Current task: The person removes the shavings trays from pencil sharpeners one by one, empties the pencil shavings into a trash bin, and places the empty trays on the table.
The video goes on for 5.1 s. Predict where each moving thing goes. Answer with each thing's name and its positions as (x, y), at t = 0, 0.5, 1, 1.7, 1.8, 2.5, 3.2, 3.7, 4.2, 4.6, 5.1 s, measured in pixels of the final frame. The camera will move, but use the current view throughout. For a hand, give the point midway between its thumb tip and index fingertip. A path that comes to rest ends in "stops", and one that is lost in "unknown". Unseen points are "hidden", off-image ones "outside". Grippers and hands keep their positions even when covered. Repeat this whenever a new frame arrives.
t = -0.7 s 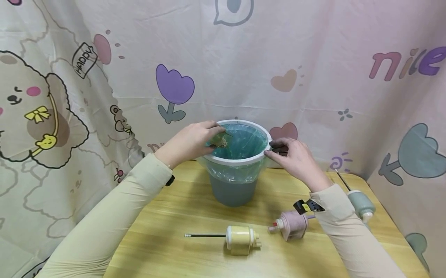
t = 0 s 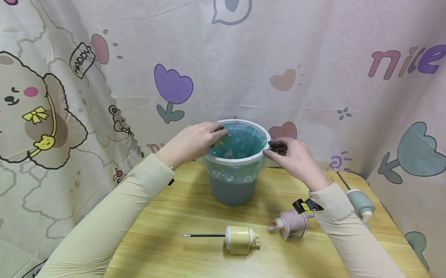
translucent yellow shavings tray: (219, 141) hidden hidden (214, 139) (212, 138) (198, 146) (186, 172) (191, 188) (195, 201) (199, 208) (201, 212)
left hand: (216, 138) (215, 140) (214, 139) (206, 138) (204, 138) (184, 148) (173, 175) (179, 191) (184, 205) (188, 212) (190, 215)
right hand: (264, 148) (264, 148) (264, 148) (264, 148) (264, 148) (264, 159) (254, 186) (246, 205) (237, 225) (233, 233) (232, 241)

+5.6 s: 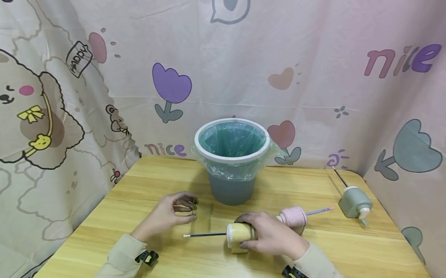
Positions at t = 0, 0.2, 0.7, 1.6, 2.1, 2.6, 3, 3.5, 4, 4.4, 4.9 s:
translucent yellow shavings tray: (203, 211) (206, 210) (215, 205) (225, 210) (227, 214) (228, 215) (228, 215) (229, 217) (229, 217) (230, 218) (226, 223)
yellow sharpener with black pencil: (240, 236) (244, 229) (254, 216) (256, 213) (255, 215) (255, 215) (255, 213) (254, 215) (253, 215) (252, 215) (247, 218)
left hand: (192, 212) (194, 210) (203, 208) (212, 211) (216, 215) (215, 215) (216, 217) (218, 217) (219, 216) (220, 218) (221, 222)
right hand: (233, 239) (237, 232) (248, 218) (251, 214) (249, 215) (249, 215) (249, 214) (248, 216) (247, 216) (245, 216) (241, 220)

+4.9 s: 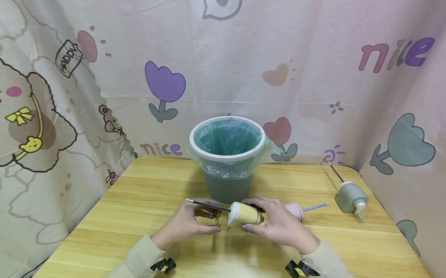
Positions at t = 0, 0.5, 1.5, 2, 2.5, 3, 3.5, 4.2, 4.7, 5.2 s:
translucent yellow shavings tray: (223, 222) (223, 225) (221, 226) (221, 226) (220, 227) (220, 227) (220, 227) (219, 231) (218, 237) (209, 232)
yellow sharpener with black pencil: (243, 216) (241, 220) (239, 221) (238, 221) (237, 221) (236, 221) (236, 221) (235, 226) (235, 233) (240, 242)
left hand: (217, 221) (219, 225) (218, 227) (218, 229) (218, 229) (218, 228) (219, 229) (218, 235) (208, 240) (195, 239)
right hand: (237, 219) (234, 222) (231, 222) (230, 222) (230, 221) (230, 221) (230, 222) (229, 227) (229, 233) (232, 241)

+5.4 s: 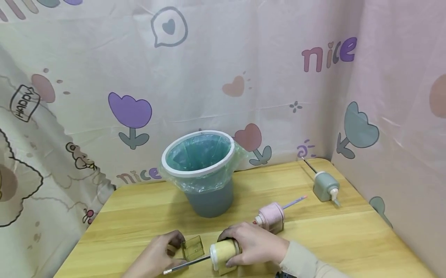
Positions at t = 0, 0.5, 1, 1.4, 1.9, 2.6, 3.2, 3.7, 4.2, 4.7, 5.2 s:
yellow sharpener with black pencil: (224, 256) (221, 262) (225, 265) stops
pink sharpener with purple pencil: (271, 218) (271, 218) (271, 218) (271, 218) (271, 218) (274, 218) (274, 219) (273, 209) (270, 207) (267, 209) (266, 212)
left hand: (181, 259) (179, 241) (224, 224) (249, 221) (261, 218) (270, 222) (269, 222) (269, 212) (268, 210) (265, 214) (264, 218)
right hand: (217, 258) (215, 268) (237, 252) (261, 241) (282, 233) (281, 227) (280, 228) (279, 217) (273, 212) (271, 217) (270, 220)

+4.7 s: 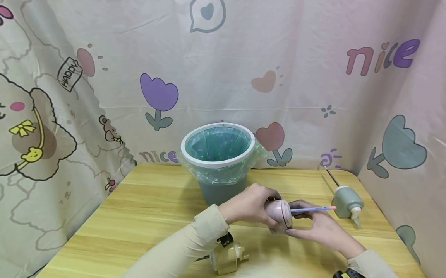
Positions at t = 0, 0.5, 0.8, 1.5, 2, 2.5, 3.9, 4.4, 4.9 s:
pink sharpener with purple pencil: (278, 214) (276, 216) (275, 217) (275, 217) (274, 217) (272, 216) (267, 214) (265, 216) (262, 217)
clear pinkish shavings tray: hidden hidden hidden (287, 224) (288, 223) (289, 223) (296, 226) stops
left hand: (275, 218) (274, 222) (272, 223) (272, 222) (273, 221) (271, 220) (265, 217) (262, 220) (260, 222)
right hand: (281, 222) (279, 225) (279, 226) (281, 225) (284, 225) (287, 225) (301, 228) stops

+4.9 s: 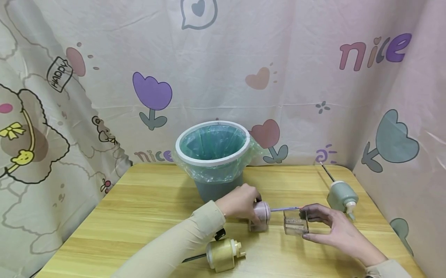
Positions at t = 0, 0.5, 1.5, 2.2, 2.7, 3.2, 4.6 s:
clear pinkish shavings tray: (295, 222) (295, 222) (295, 222) (294, 216) (292, 207) (289, 195) (283, 161)
left hand: (256, 220) (256, 219) (262, 216) (257, 199) (230, 176) (198, 155) (172, 146)
right hand: (299, 225) (299, 225) (298, 225) (298, 218) (296, 210) (293, 199) (288, 162)

